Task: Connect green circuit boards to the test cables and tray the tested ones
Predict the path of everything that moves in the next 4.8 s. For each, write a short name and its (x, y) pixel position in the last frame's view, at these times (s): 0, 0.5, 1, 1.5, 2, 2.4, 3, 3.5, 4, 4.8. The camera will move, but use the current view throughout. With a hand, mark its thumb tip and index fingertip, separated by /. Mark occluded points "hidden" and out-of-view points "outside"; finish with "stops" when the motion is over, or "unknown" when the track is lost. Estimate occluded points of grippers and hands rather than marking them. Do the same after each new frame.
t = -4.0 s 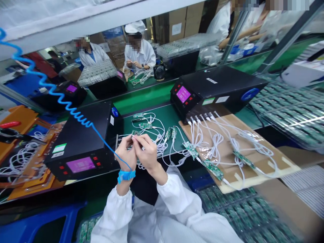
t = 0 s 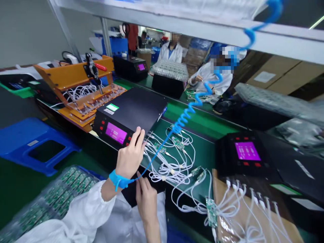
green circuit board: (160, 148) (160, 148) (160, 148) (160, 148) (166, 152) (169, 158) (163, 159) (149, 185) (139, 191) (138, 181)
white test cable: (163, 175) (163, 175) (163, 175) (163, 175) (162, 174) (162, 174) (159, 173) (154, 174) (143, 171) (141, 170)
left hand: (145, 143)/(144, 130) (145, 146)/(143, 131) (149, 145)/(143, 130) (149, 144)/(144, 130) (168, 155)/(166, 143) (164, 155)/(170, 150) (172, 165)/(168, 161) (153, 185)/(162, 188) (141, 185)/(150, 190) (140, 177)/(145, 179)

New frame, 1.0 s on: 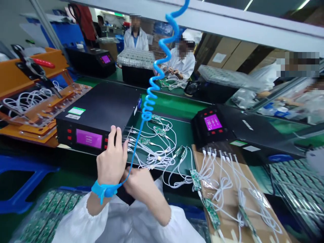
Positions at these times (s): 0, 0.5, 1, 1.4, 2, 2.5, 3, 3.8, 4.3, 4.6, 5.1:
green circuit board: (145, 141) (145, 141) (148, 143) (152, 148) (147, 150) (138, 178) (129, 187) (127, 178) (131, 173) (133, 165) (135, 162)
white test cable: (149, 163) (149, 163) (149, 164) (149, 165) (146, 164) (142, 166) (132, 167) (130, 167) (131, 182) (128, 174) (130, 172)
left hand: (128, 140)/(119, 128) (127, 141)/(119, 127) (147, 145)/(144, 134) (144, 147)/(149, 140) (154, 153)/(150, 150) (141, 177)/(148, 176) (129, 182)/(138, 183) (127, 174)/(132, 175) (135, 171)/(134, 169) (139, 164)/(136, 164) (140, 161)/(135, 162)
right hand: (122, 173)/(123, 175) (156, 142)/(154, 144) (164, 151)/(161, 151) (169, 154)/(163, 152) (165, 157)/(161, 155) (159, 182)/(153, 175) (138, 153)/(135, 155) (134, 150)/(131, 153) (147, 177)/(145, 171) (146, 176)/(142, 175) (145, 173)/(142, 172)

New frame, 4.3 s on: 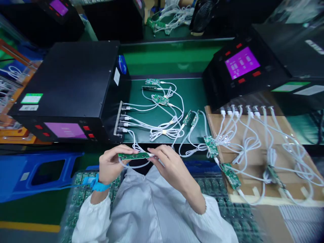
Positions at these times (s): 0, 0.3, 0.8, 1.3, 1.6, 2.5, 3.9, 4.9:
green circuit board: (134, 156) (134, 148) (135, 143) (136, 141) (136, 141) (138, 138) (144, 142) (147, 129)
white test cable: (135, 165) (129, 159) (131, 156) (132, 156) (134, 155) (141, 153) (143, 159) hidden
left hand: (134, 156)/(132, 154) (136, 148)/(132, 149) (136, 145)/(132, 146) (137, 142)/(133, 142) (136, 141)/(133, 142) (139, 138)/(135, 139) (148, 143)/(141, 144) (140, 139)/(141, 130)
right hand: (150, 160)/(147, 152) (149, 159)/(145, 157) (146, 157)/(144, 154) (148, 154)/(148, 149) (147, 155)/(148, 149) (157, 149)/(153, 147) (164, 149)/(159, 147) (141, 144)/(135, 142)

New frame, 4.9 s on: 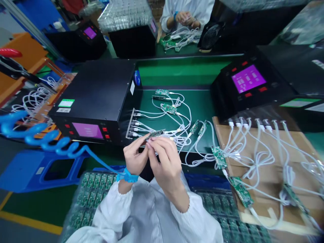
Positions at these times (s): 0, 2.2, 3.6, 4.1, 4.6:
green circuit board: (155, 134) (146, 127) stops
left hand: (149, 143)/(150, 135) (125, 127)/(116, 111) unknown
right hand: (150, 147)/(146, 144) (159, 160)/(160, 156) (154, 157)/(156, 149) (205, 124)/(201, 123) (213, 124)/(207, 120)

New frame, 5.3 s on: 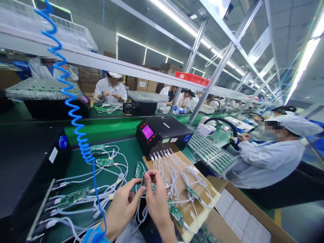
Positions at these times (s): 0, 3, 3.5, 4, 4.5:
green circuit board: (138, 169) (138, 169) (138, 169) (138, 169) (133, 163)
left hand: (145, 187)/(144, 181) (142, 206)/(145, 197) (144, 195)/(140, 184) (134, 169)/(134, 165) (131, 164)/(133, 160)
right hand: (148, 175)/(145, 178) (149, 164)/(147, 163) (147, 169)/(147, 171) (140, 158)/(142, 156) (136, 161)/(137, 161)

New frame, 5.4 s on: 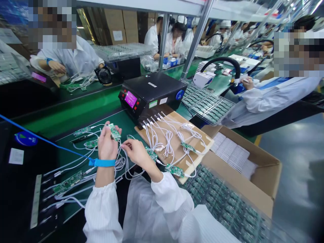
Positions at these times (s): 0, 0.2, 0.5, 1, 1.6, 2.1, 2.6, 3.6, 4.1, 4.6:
green circuit board: (114, 132) (106, 133) (120, 137) (122, 132) (111, 128) (117, 135) (114, 138) (117, 140) (114, 146) (116, 147)
green circuit board: hidden hidden (128, 140) (127, 137) (112, 130) (119, 133) (116, 135) (120, 138) (117, 142) (121, 143)
white test cable: (134, 163) (133, 162) (133, 162) (127, 159) (127, 165) (135, 163) (135, 163) (135, 163) (129, 167) (132, 163)
left hand: (105, 124)/(107, 121) (100, 124)/(101, 121) (121, 129)/(122, 129) (124, 125)/(125, 124) (104, 123)/(108, 121) (109, 128)/(113, 124) (107, 130)/(111, 126) (111, 130)/(113, 127) (108, 133)/(111, 132) (116, 132)/(117, 134)
right hand: (121, 146)/(119, 147) (122, 139)/(123, 139) (131, 135)/(130, 137) (133, 138)/(132, 140) (127, 152)/(129, 149) (156, 129)/(153, 130) (153, 129)/(152, 132) (154, 127)/(151, 130) (131, 169)/(129, 163) (134, 162)/(132, 158)

